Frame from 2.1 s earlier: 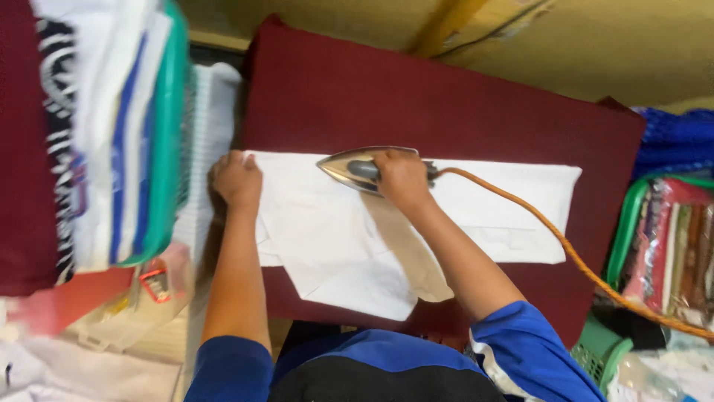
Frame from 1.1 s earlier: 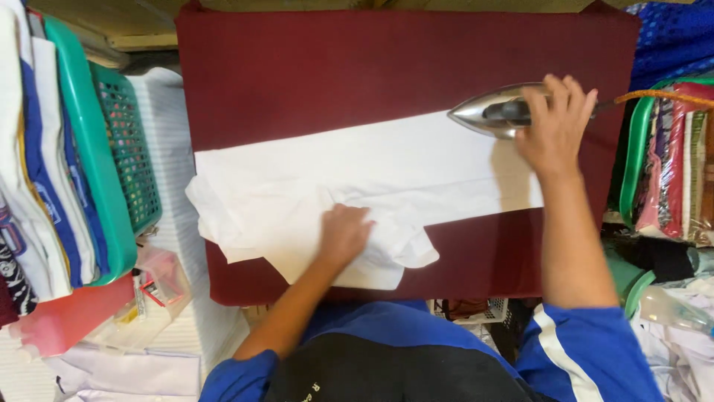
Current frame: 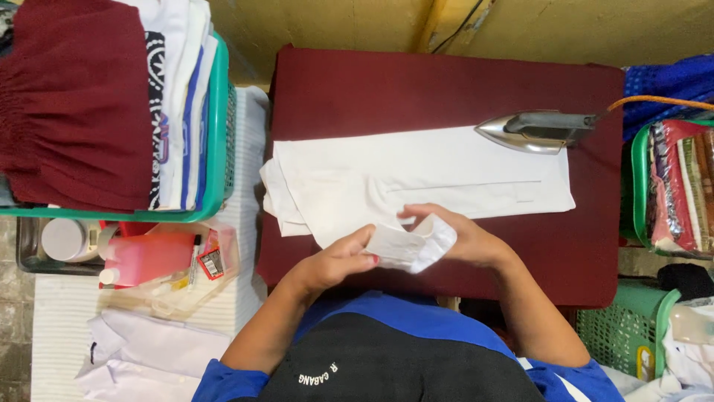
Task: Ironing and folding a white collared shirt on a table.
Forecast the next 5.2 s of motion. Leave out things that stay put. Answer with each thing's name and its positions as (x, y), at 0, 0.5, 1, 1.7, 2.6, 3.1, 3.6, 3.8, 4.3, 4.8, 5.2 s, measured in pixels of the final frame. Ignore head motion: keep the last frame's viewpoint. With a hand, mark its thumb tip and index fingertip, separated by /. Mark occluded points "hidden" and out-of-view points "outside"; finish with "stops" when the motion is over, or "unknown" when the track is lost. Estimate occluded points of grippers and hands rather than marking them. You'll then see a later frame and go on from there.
silver clothes iron with orange cord: (533, 131) (533, 131) (533, 131) (533, 131) (533, 131) (533, 131) (527, 121) (543, 103) (551, 93) stops
left hand: (372, 258)/(393, 235) (364, 287)/(365, 279) (376, 199)/(386, 201) (381, 181)/(382, 185) (319, 172)/(312, 168) (305, 171)/(301, 167) (309, 167)/(303, 162) (309, 164)/(304, 164) (309, 163)/(303, 163) (307, 166)/(301, 164) (297, 167)/(295, 164)
right hand: (422, 259)/(405, 209) (421, 313)/(417, 305) (405, 323)/(402, 315) (404, 299)/(404, 290) (513, 170)/(514, 168) (519, 171)/(523, 171) (547, 125)/(536, 104) (562, 100)/(554, 80) (506, 162)/(522, 160) (526, 148)/(527, 154) (530, 149)/(535, 153)

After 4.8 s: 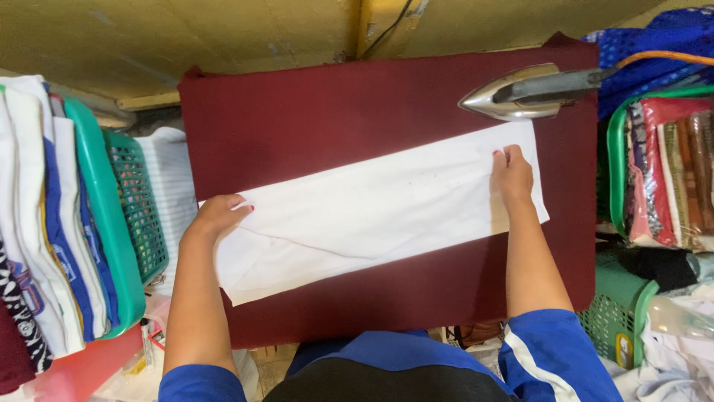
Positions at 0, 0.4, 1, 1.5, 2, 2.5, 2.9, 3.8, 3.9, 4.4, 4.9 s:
silver clothes iron with orange cord: (527, 93) (527, 93) (509, 100) (355, 182) (267, 186) (338, 175) (411, 160) (552, 131) (538, 140) (398, 234) (341, 267)
left hand: (251, 209)/(244, 203) (239, 212)/(236, 207) (214, 217)/(224, 211) (212, 213)/(208, 202) (227, 278)/(221, 264) (313, 219)/(291, 192) (344, 209)/(321, 185) (341, 211)/(318, 190) (326, 220)/(305, 200) (247, 275)/(226, 273) (252, 270)/(247, 273)
right hand: (497, 154)/(499, 160) (502, 153)/(508, 157) (532, 107)/(538, 94) (360, 189)/(359, 178) (268, 186)/(263, 179) (342, 173)/(335, 164) (417, 159)/(410, 145) (567, 133)/(576, 120) (558, 149)/(566, 136) (403, 238)/(397, 229) (343, 272)/(338, 265)

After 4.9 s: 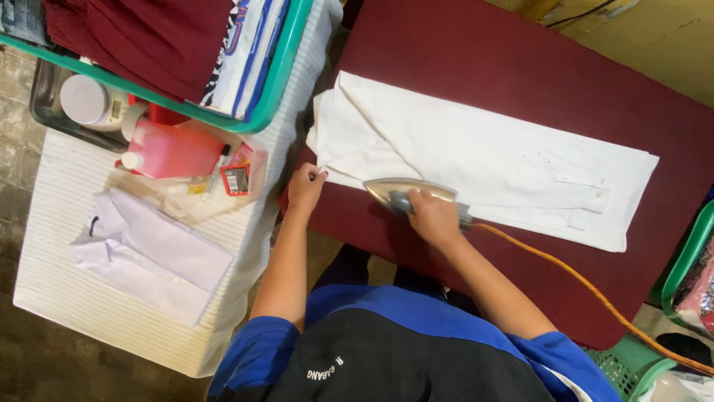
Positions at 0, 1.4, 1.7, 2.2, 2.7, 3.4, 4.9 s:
silver clothes iron with orange cord: (415, 202) (520, 214) (557, 227) (628, 246) (662, 257) (666, 278) (666, 278)
white collared shirt: (477, 163) (477, 163) (477, 163) (477, 163) (477, 163) (477, 163) (443, 153)
left hand: (325, 172)/(317, 173) (441, 182)/(441, 152) (443, 186)/(441, 155) (438, 188)/(436, 156) (438, 183)/(435, 157) (505, 203)/(509, 175) (528, 176)/(522, 188)
right hand: (413, 208)/(414, 199) (498, 224)/(496, 214) (529, 236)/(527, 234) (593, 257)/(588, 250) (623, 274)/(622, 259) (629, 249)/(644, 240) (523, 212)/(528, 189)

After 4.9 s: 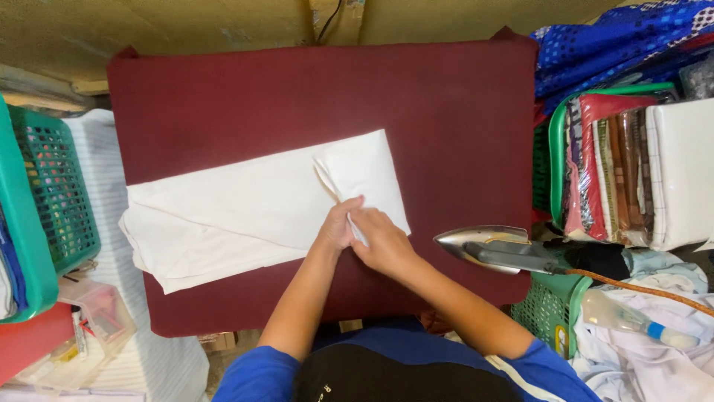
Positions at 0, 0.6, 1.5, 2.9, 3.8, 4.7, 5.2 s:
white collared shirt: (273, 210) (265, 209) (256, 213) (249, 208) (233, 224) stops
left hand: (358, 195)/(371, 197) (383, 195)/(387, 192) (228, 225)/(248, 209) (186, 222)/(193, 209) (165, 227)/(148, 208) (212, 206)/(193, 184) (211, 204)/(195, 181)
right hand: (355, 242)/(354, 215) (325, 286)/(312, 271) (261, 187)/(263, 166) (304, 242)/(305, 229) (308, 147)/(305, 137) (293, 139)/(307, 144) (301, 170)/(309, 137)

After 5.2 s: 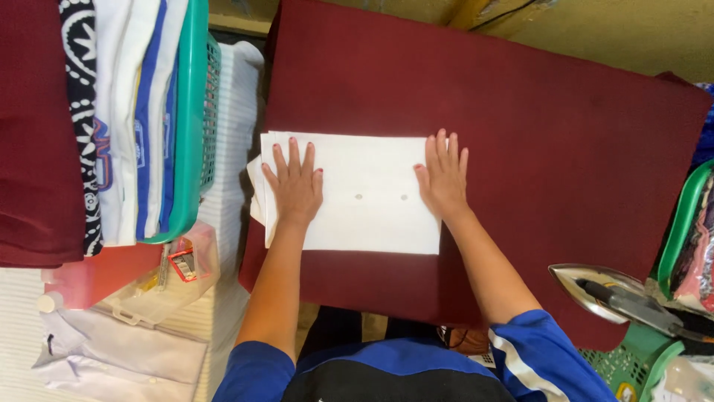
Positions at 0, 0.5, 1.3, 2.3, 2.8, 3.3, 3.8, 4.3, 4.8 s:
silver clothes iron with orange cord: (610, 296) (610, 296) (610, 296) (602, 309) (519, 277) (385, 280) (340, 269) (438, 305) (386, 232)
left hand: (319, 171)/(309, 144) (351, 194)/(345, 166) (350, 193)/(349, 166) (382, 206)/(378, 179) (311, 242)/(293, 222) (301, 242)/(295, 236) (289, 246)/(284, 238) (313, 239)/(297, 223) (308, 249)/(303, 224)
right hand: (418, 163)/(434, 133) (422, 256)/(429, 229) (420, 209)/(446, 186) (562, 290)/(573, 272) (524, 288)/(537, 269) (371, 277)/(381, 266) (324, 266)/(333, 250) (426, 296)/(440, 282) (373, 226)/(390, 214)

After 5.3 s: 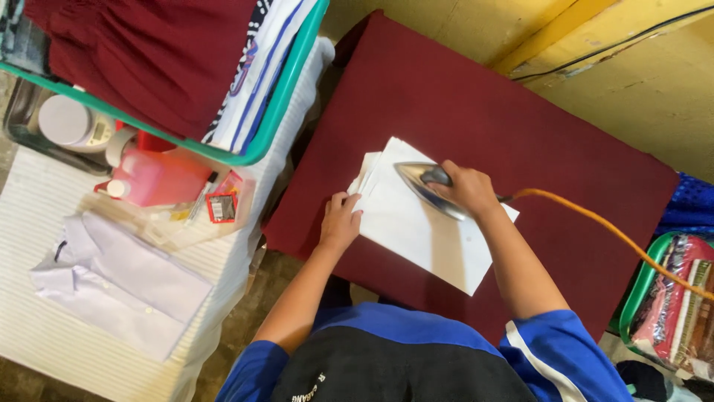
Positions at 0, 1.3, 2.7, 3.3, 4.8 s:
silver clothes iron with orange cord: (437, 188) (546, 233) (573, 252) (573, 252) (384, 201)
white collared shirt: (432, 214) (432, 214) (440, 208) (436, 195) (423, 185)
left hand: (359, 211)/(359, 195) (402, 207)/(404, 186) (440, 165)/(439, 170) (381, 112)/(413, 130) (331, 241)/(316, 207)
right hand: (426, 186)/(439, 180) (535, 221)/(549, 228) (463, 288)/(462, 273) (457, 287)/(452, 271) (381, 211)/(398, 201)

